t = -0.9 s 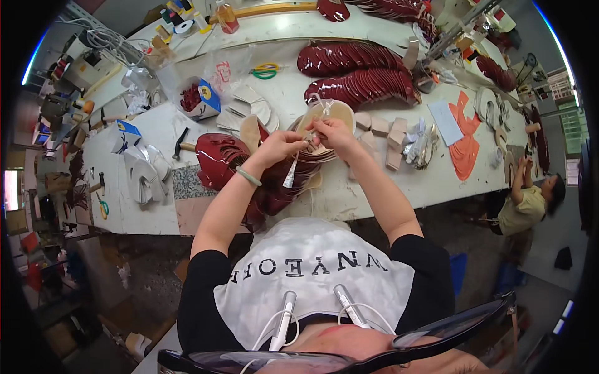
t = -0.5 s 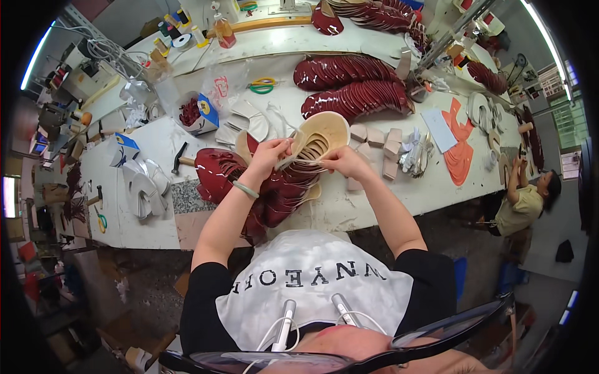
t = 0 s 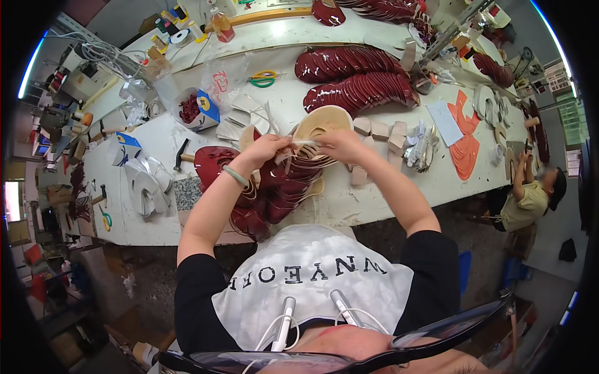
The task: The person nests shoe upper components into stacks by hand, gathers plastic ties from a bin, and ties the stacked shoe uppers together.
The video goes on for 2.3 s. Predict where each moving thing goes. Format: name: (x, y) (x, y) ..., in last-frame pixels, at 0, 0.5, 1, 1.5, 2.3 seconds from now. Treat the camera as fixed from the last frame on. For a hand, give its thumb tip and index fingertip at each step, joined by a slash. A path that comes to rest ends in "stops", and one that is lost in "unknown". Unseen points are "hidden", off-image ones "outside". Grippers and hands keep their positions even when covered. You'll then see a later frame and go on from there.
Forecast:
white plastic tie strip: (302, 144) (332, 144) (291, 161) (286, 168) (268, 196)
left hand: (290, 140)/(295, 149) (291, 147)/(295, 149) (282, 136)/(286, 130) (280, 147)/(278, 145) (239, 249)/(212, 257)
right hand: (319, 155)/(313, 138) (386, 147)/(378, 142) (291, 134)/(281, 133) (299, 140)/(298, 139) (256, 174)/(253, 175)

